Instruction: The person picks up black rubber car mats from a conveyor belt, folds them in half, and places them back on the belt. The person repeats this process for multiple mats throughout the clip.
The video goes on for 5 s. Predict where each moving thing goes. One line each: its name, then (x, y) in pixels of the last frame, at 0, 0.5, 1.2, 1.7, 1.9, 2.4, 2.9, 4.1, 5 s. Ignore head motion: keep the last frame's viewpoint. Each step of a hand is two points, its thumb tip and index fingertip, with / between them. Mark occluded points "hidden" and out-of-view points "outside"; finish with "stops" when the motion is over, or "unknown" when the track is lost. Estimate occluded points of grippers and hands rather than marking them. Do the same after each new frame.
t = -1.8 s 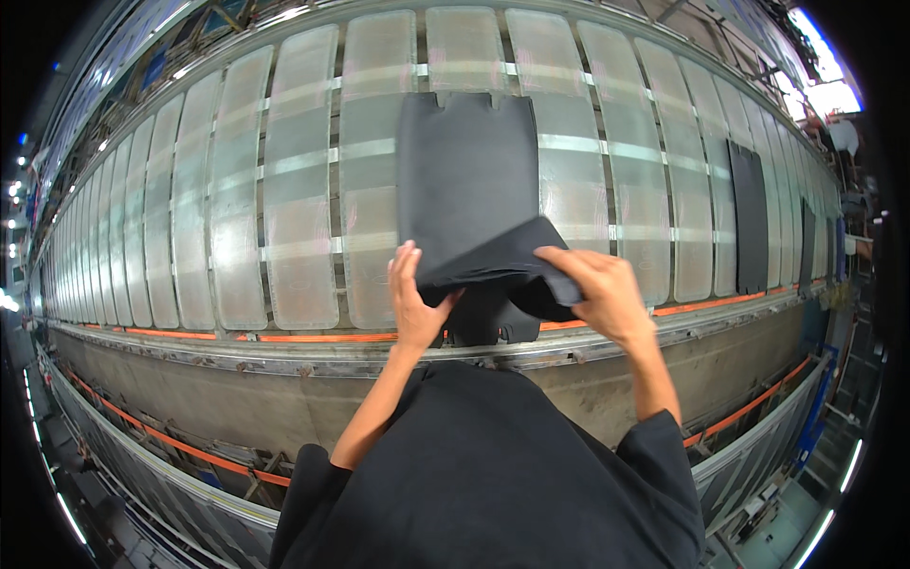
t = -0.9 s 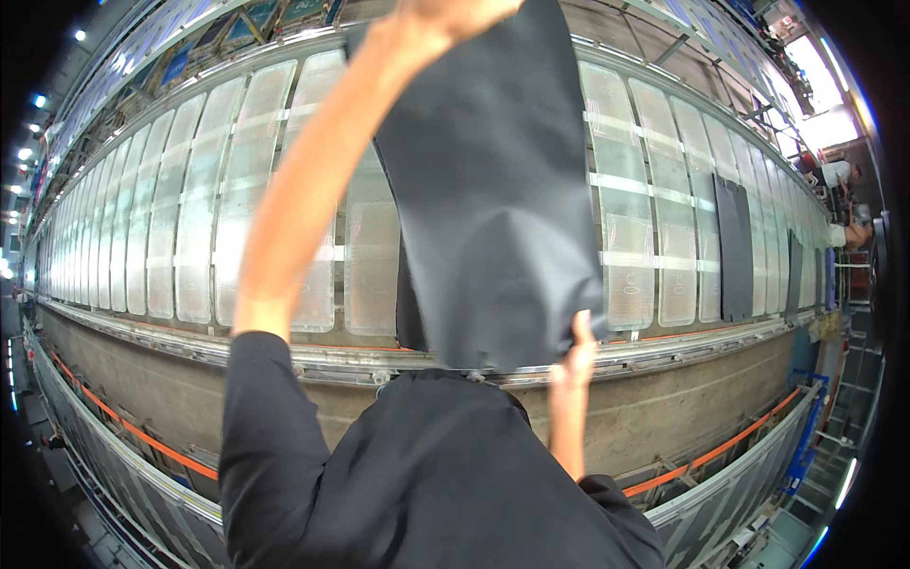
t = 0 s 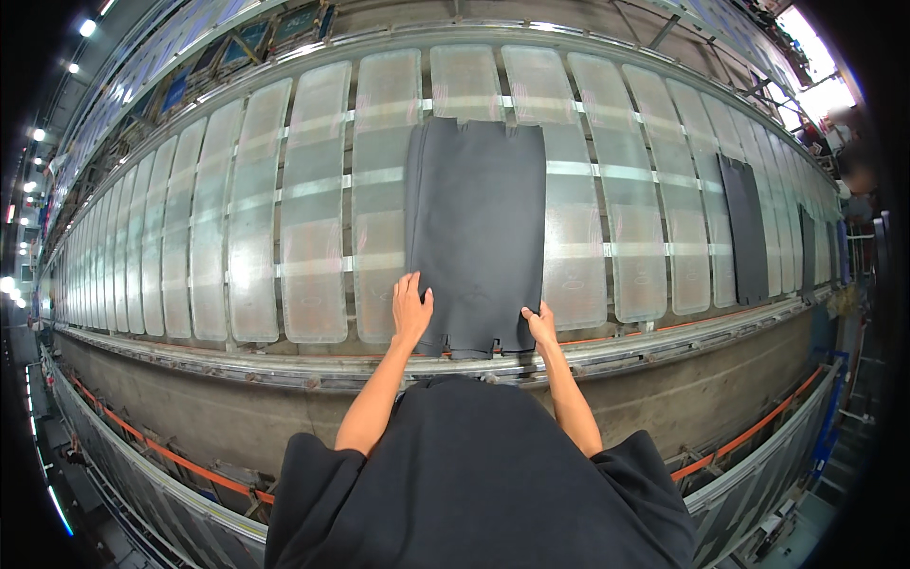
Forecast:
black rubber mat bundle: (481, 235) (480, 236) (474, 236) (466, 233) (471, 235) (491, 241) (670, 444) (819, 406) (734, 235)
left hand: (428, 291)/(416, 274) (424, 273)/(414, 276) (414, 287)/(397, 280) (407, 311)/(401, 315) (410, 300)/(410, 305) (447, 274)/(444, 267) (642, 480)/(647, 469) (825, 387)/(819, 387) (724, 288)/(711, 290)
right hand: (523, 308)/(524, 299) (525, 310)/(526, 297) (515, 314)/(535, 314) (512, 313)/(526, 316) (511, 307)/(520, 307) (538, 293)/(544, 288) (674, 486)/(674, 480) (820, 445)/(819, 442) (753, 284)/(753, 282)

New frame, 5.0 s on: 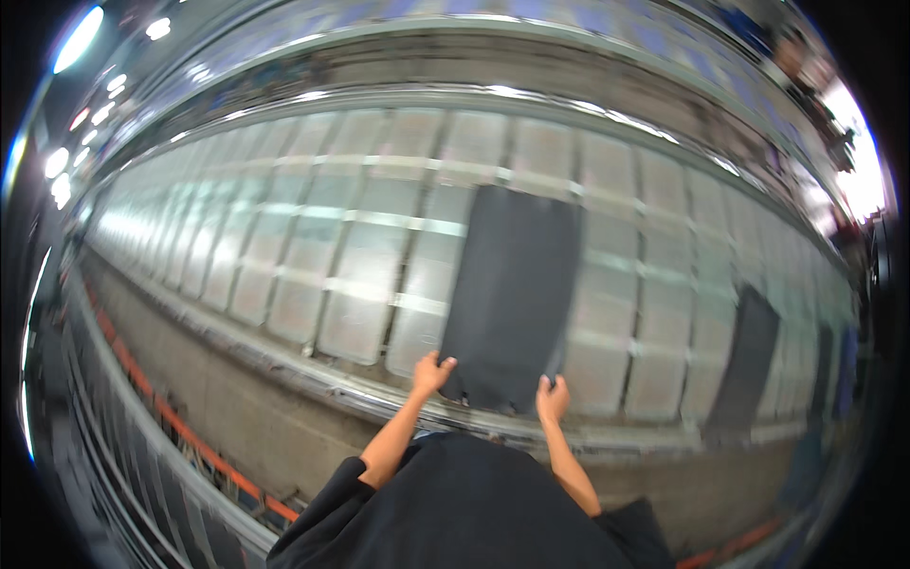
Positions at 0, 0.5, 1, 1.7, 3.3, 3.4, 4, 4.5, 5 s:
black rubber mat bundle: (515, 296) (513, 291) (518, 287) (517, 292) (732, 562) (741, 554) (799, 378) (731, 372) (726, 365)
left hand: (456, 358)/(442, 356) (461, 355)/(438, 354) (475, 345)/(466, 345) (474, 330)/(475, 330) (748, 563)/(734, 557) (754, 558)/(742, 551) (786, 416)/(774, 417) (702, 417)/(690, 416) (687, 412)/(675, 401)
right hand: (545, 377)/(557, 376) (548, 378)/(566, 376) (556, 368)/(572, 374) (556, 361)/(555, 355) outside outside (789, 441)/(786, 437) (736, 428)/(734, 427) (731, 425)/(726, 426)

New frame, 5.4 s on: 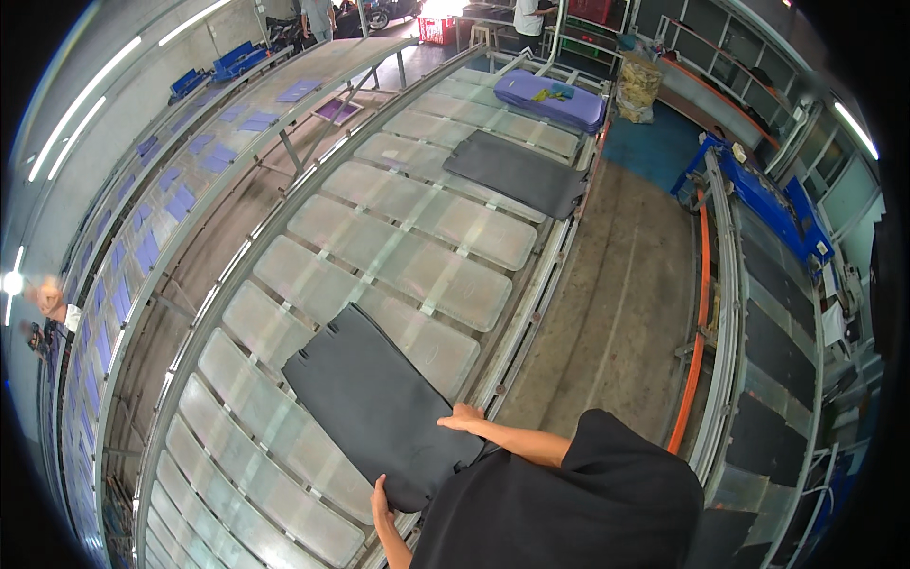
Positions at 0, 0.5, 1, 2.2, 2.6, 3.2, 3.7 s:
black rubber mat bundle: (377, 405) (376, 407) (534, 354) (651, 138) (564, 115) (469, 219) (460, 252)
left hand: (384, 477)/(391, 478) (374, 459)/(368, 462) (543, 392)/(525, 386) (654, 147)/(642, 163) (561, 119)/(550, 125) (489, 259)/(482, 273) (493, 289)/(487, 303)
right hand: (442, 422)/(457, 414) (430, 417)/(438, 411) (584, 346)/(578, 336) (685, 147)/(682, 148) (581, 106)/(577, 109) (510, 201)/(507, 204) (521, 211)/(516, 209)

